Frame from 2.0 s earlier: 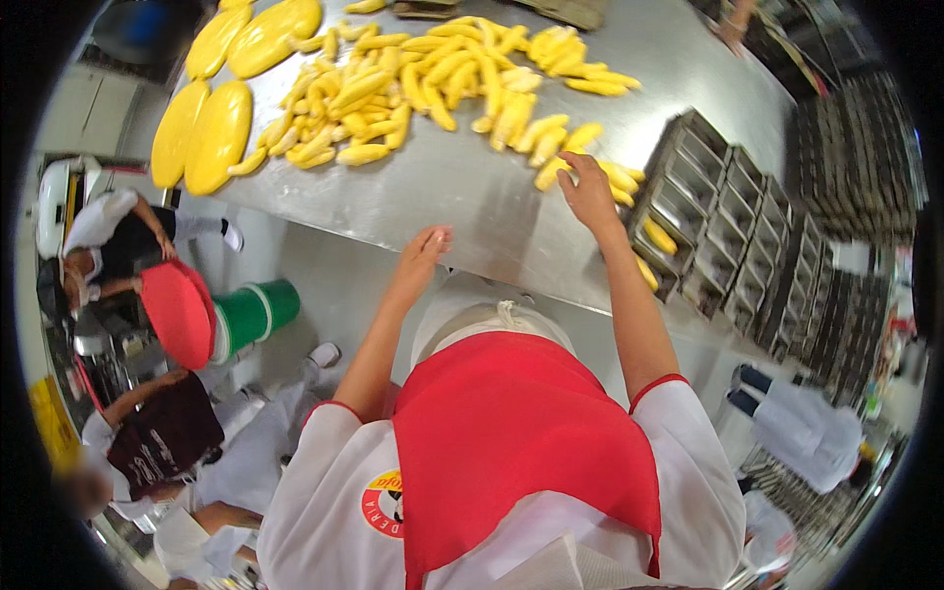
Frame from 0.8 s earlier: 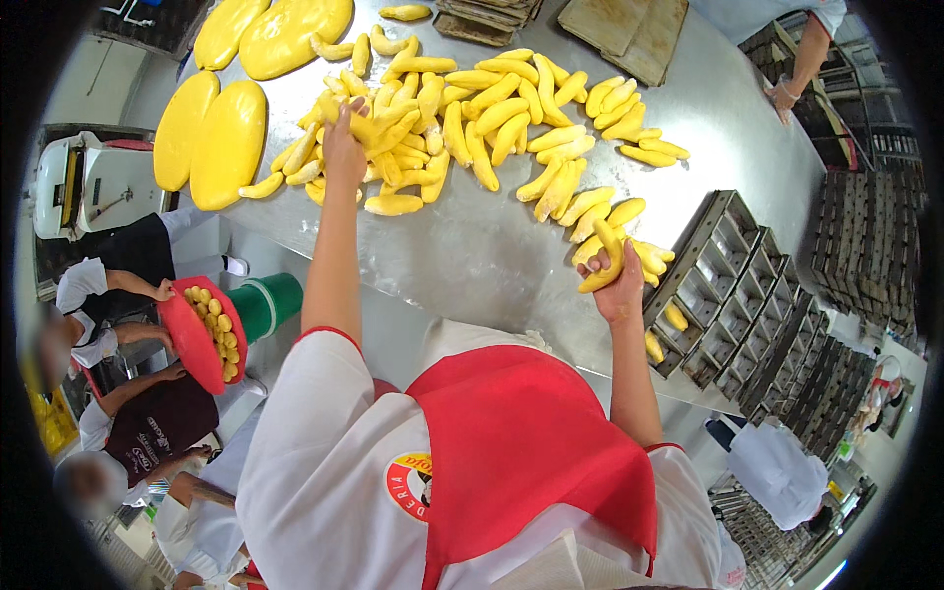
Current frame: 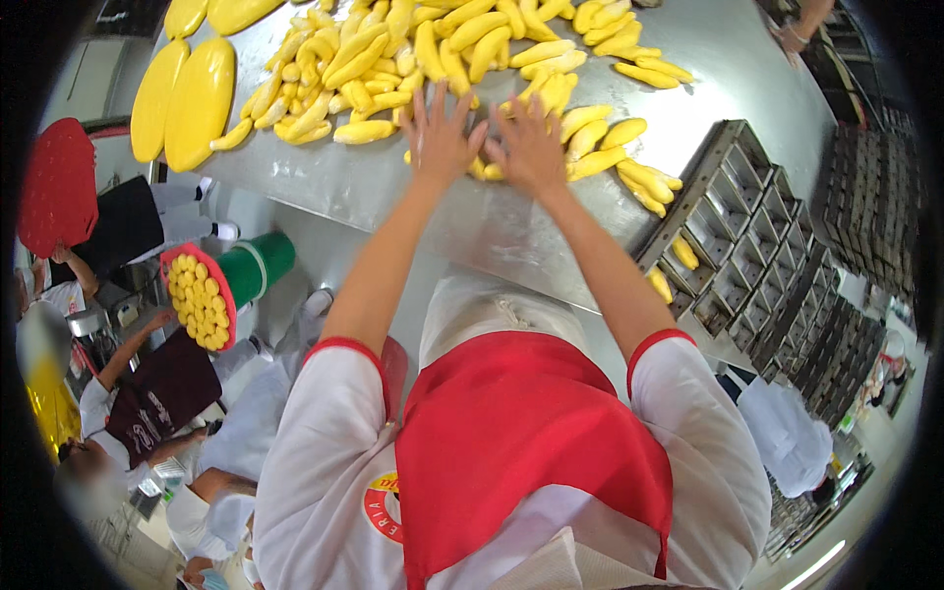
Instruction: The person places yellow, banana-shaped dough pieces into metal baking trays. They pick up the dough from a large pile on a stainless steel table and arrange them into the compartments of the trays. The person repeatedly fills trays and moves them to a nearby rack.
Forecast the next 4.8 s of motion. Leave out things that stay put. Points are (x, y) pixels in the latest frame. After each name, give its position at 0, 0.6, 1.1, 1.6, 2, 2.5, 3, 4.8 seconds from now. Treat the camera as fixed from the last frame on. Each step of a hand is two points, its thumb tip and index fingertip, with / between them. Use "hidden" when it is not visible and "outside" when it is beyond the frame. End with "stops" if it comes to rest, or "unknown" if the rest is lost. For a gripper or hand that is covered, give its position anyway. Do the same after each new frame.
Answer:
yellow dough roll: (509, 170) (765, 222) (710, 199) stops
yellow dough roll: (463, 161) (520, 171) (766, 217) hidden hidden hidden hidden (734, 170)
yellow dough roll: hidden hidden hidden hidden hidden hidden (592, 228) (587, 154)
left hand: (482, 124)/(467, 89) (518, 160)/(517, 147) (711, 258)/(714, 231) (433, 341)/(436, 322) (367, 442)/(359, 442) (361, 459)/(355, 461) (349, 472)/(346, 481) (550, 180)/(543, 144)
right hand: (490, 144)/(496, 107) (780, 259)/(796, 228) (757, 229)/(757, 212) (652, 187)/(655, 167) (496, 305)/(488, 293) (501, 336)/(499, 323) (526, 328)/(524, 311) (581, 146)/(585, 154)

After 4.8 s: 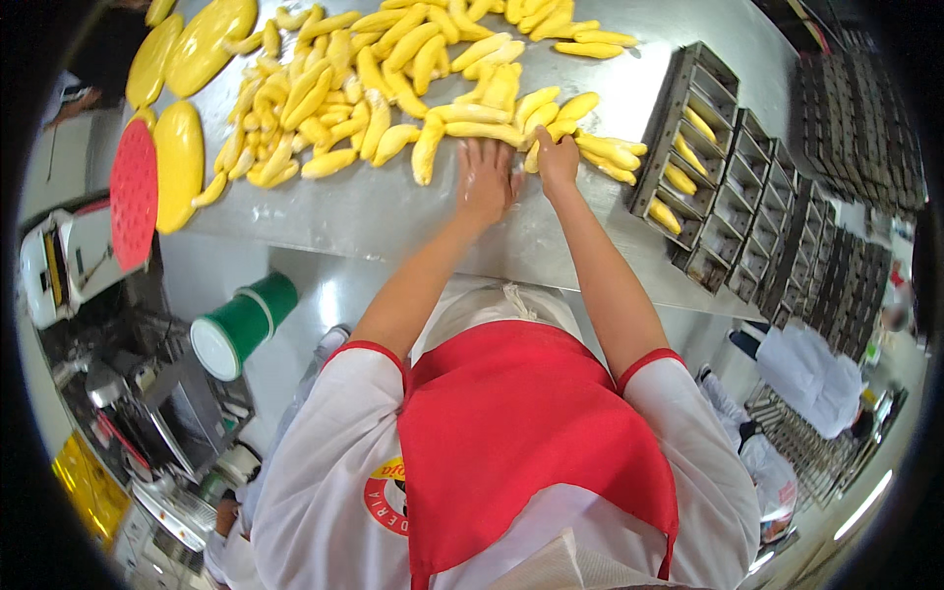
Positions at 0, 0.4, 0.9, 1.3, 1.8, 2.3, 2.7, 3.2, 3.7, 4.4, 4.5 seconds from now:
six-compartment metal baking tray: (686, 140) (686, 140) (686, 140) (686, 140) (686, 140) (686, 140) (687, 141) (704, 93) (701, 76) stops
six-compartment metal baking tray: (732, 199) (732, 199) (732, 199) (732, 199) (732, 199) (732, 199) (732, 199) (721, 190) (723, 172) stops
yellow dough roll: (546, 142) (601, 194) (540, 234) (540, 218) (813, 143) (743, 116) (743, 116) (743, 116) (743, 116) hidden hidden
yellow dough roll: (426, 147) (426, 146) (442, 243) (447, 214) (485, 181) (811, 115) (808, 124) (808, 124) hidden hidden hidden
yellow dough roll: hidden hidden hidden hidden hidden hidden hidden hidden (569, 163) (513, 152) (519, 156)
yellow dough roll: hidden hidden hidden hidden hidden hidden hidden hidden (544, 163) (490, 196) (489, 200)
left hand: (515, 175)/(501, 141) (438, 184)/(422, 159) (464, 257)/(455, 224) (452, 214)/(441, 185) (484, 167)/(483, 160) (725, 152)/(715, 128) (650, 243)/(656, 228) (659, 146)/(660, 130) (563, 156)/(556, 144) (462, 182)/(478, 168) (461, 187)/(476, 174)
right hand: (540, 135)/(547, 142) (594, 191)/(593, 175) (520, 253)/(526, 218) (521, 224)/(524, 190) (795, 134)/(810, 125) (795, 113)/(793, 97) (712, 163)/(730, 146) (689, 251)/(704, 240) (620, 203)/(622, 187) (521, 175)/(520, 152) (523, 177)/(515, 157)

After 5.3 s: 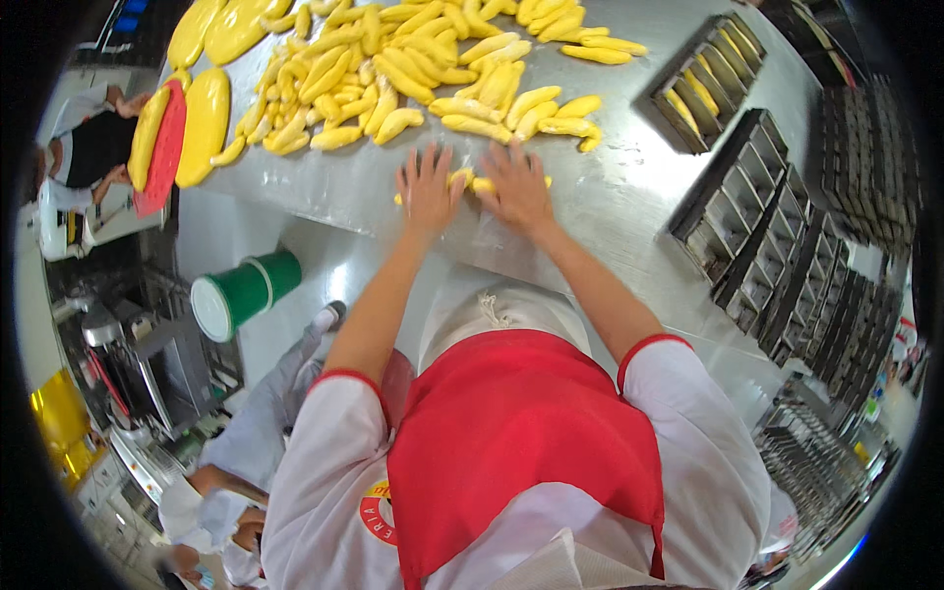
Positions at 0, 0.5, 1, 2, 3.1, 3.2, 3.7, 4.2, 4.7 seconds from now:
yellow dough roll: (510, 183) (735, 235) (699, 248) stops
yellow dough roll: (437, 186) (518, 201) (765, 237) (718, 223) stops
yellow dough roll: hidden hidden hidden (622, 212) (582, 171) (639, 165) (756, 207) (728, 181) (709, 196)
yellow dough roll: hidden hidden (656, 172) (574, 106) (457, 174) (457, 177) (674, 168) (738, 180) (738, 180)
left hand: (460, 175)/(447, 148) (526, 199)/(523, 182) (723, 218)/(721, 212) (587, 122)/(578, 100) (464, 185)/(455, 167) (468, 188)/(461, 175) (711, 189)/(709, 172) (636, 155)/(636, 154) (436, 199)/(445, 195)
right hand: (484, 189)/(486, 158) (730, 248)/(738, 224) (755, 244)/(769, 229) (647, 202)/(636, 190) (574, 179)/(577, 165) (645, 161)/(640, 148) (733, 203)/(742, 185) (719, 190)/(735, 179) (634, 173)/(644, 158)

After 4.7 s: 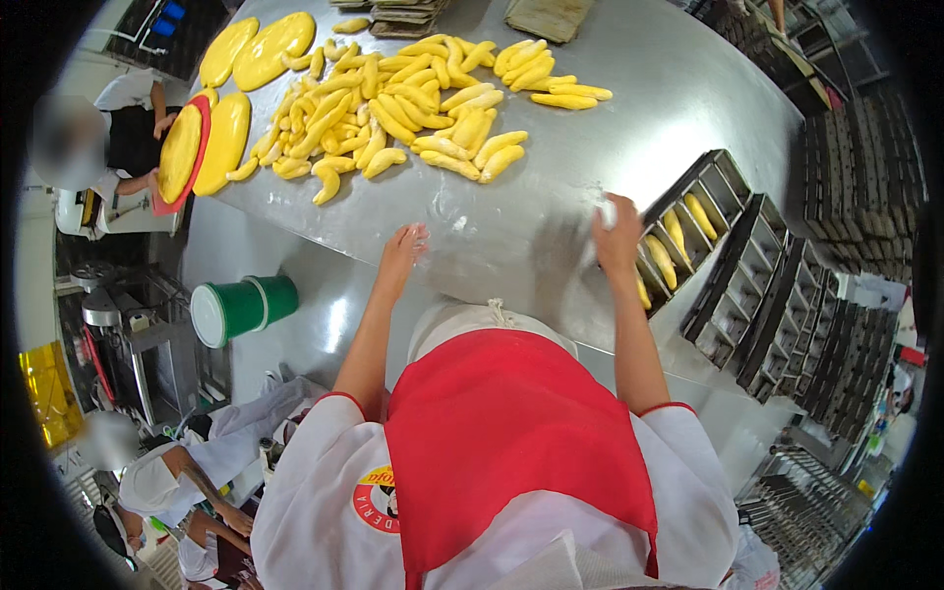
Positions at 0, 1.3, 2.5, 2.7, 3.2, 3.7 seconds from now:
six-compartment metal baking tray: (679, 233) (679, 234) (679, 234) (679, 234) (681, 229) (689, 173)
yellow dough roll: hidden (521, 259) (784, 211) (720, 198) stops
yellow dough roll: hidden (395, 192) (553, 211) (714, 231) (848, 236) (848, 236)
left hand: (413, 226)/(424, 225) (405, 221)/(416, 200) (490, 182)/(496, 182) (626, 190)/(636, 189) (608, 304)/(619, 295) (637, 241)/(642, 234)
right hand: (597, 211)/(608, 197) (528, 264)/(525, 246) (773, 208)/(787, 201) (705, 210)/(706, 196) (741, 210)/(761, 196) (755, 336)/(771, 335)

